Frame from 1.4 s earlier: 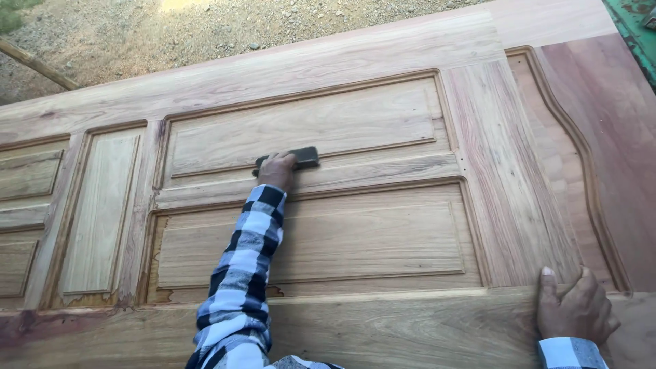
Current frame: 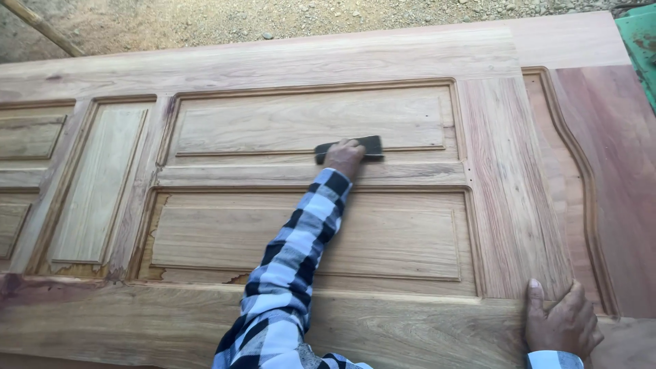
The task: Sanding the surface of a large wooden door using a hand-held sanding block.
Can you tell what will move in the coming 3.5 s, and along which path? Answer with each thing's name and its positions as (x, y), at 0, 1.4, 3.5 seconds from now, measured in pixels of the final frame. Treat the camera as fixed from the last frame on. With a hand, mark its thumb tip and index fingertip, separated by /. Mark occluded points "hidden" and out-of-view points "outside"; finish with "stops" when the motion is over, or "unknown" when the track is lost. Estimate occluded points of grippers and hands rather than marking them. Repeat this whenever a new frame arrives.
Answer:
dark gray folded sandpaper: (350, 150) (425, 165) (211, 163)
left hand: (358, 153)/(359, 156) (438, 174)/(435, 173) (211, 181)/(207, 163)

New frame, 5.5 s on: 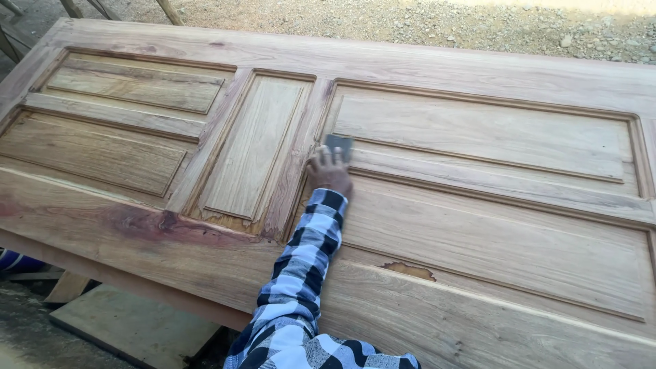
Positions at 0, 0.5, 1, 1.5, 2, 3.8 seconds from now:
dark gray folded sandpaper: (337, 149) (310, 147) (414, 168) (618, 220) (511, 194) (639, 286)
left hand: (342, 164)/(333, 147) (322, 158)/(311, 146) (426, 183)/(412, 165) (619, 244)/(610, 216) (525, 214)/(509, 193) (632, 311)/(625, 282)

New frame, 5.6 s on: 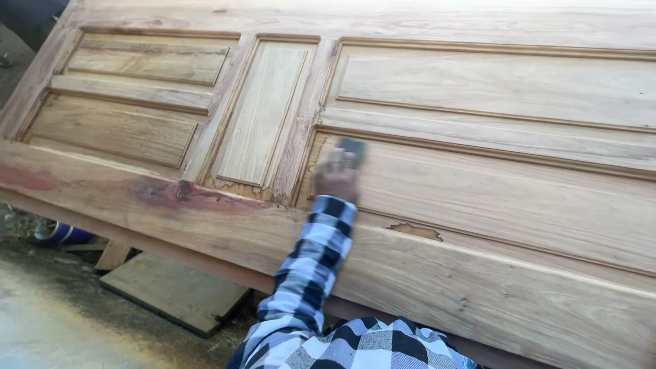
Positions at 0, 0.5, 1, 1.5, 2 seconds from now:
dark gray folded sandpaper: (350, 154) (344, 160) (454, 213) (512, 227) (544, 235)
left hand: (357, 173)/(353, 156) (350, 184)/(348, 167) (434, 230)/(458, 217) (482, 243)/(512, 230) (513, 246)/(548, 238)

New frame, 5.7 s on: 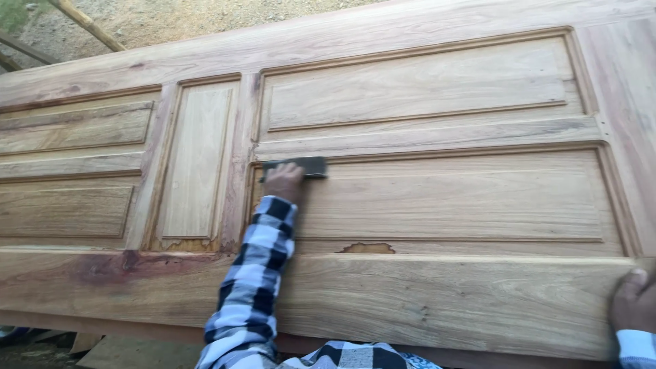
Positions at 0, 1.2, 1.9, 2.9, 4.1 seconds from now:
dark gray folded sandpaper: (295, 168) (528, 148) (504, 152) (510, 153) (483, 154)
left hand: (300, 174)/(302, 173) (537, 158)/(535, 162) (513, 157)/(515, 158) (519, 157)/(520, 158) (494, 160)/(492, 164)
right hand: (635, 275)/(637, 281) outside outside outside outside

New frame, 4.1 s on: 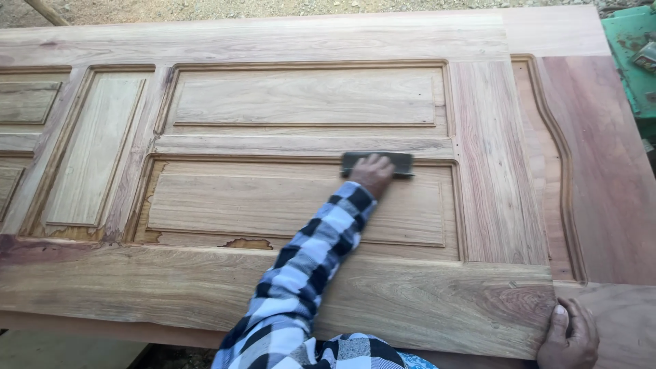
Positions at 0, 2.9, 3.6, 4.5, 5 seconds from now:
dark gray folded sandpaper: (377, 164) (222, 153) (411, 158) (447, 221) (442, 199)
left hand: (386, 171)/(385, 174) (229, 157)/(231, 159) (420, 166)/(420, 169) (458, 201)/(443, 205) (451, 179)/(440, 186)
right hand: (561, 314)/(562, 309) (507, 256)/(529, 254) (518, 264)/(549, 264) unknown

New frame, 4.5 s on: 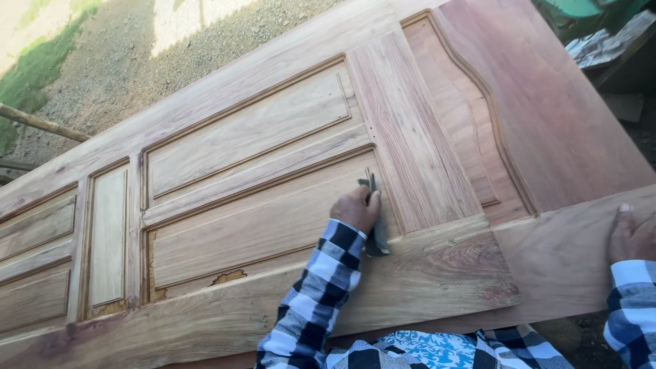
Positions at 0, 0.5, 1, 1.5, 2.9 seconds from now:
dark gray folded sandpaper: (375, 215) (377, 193) (381, 205) stops
left hand: (377, 194)/(369, 202) (376, 172)/(371, 181) (380, 185)/(373, 187) (380, 187)/(374, 191) (378, 190)/(374, 195)

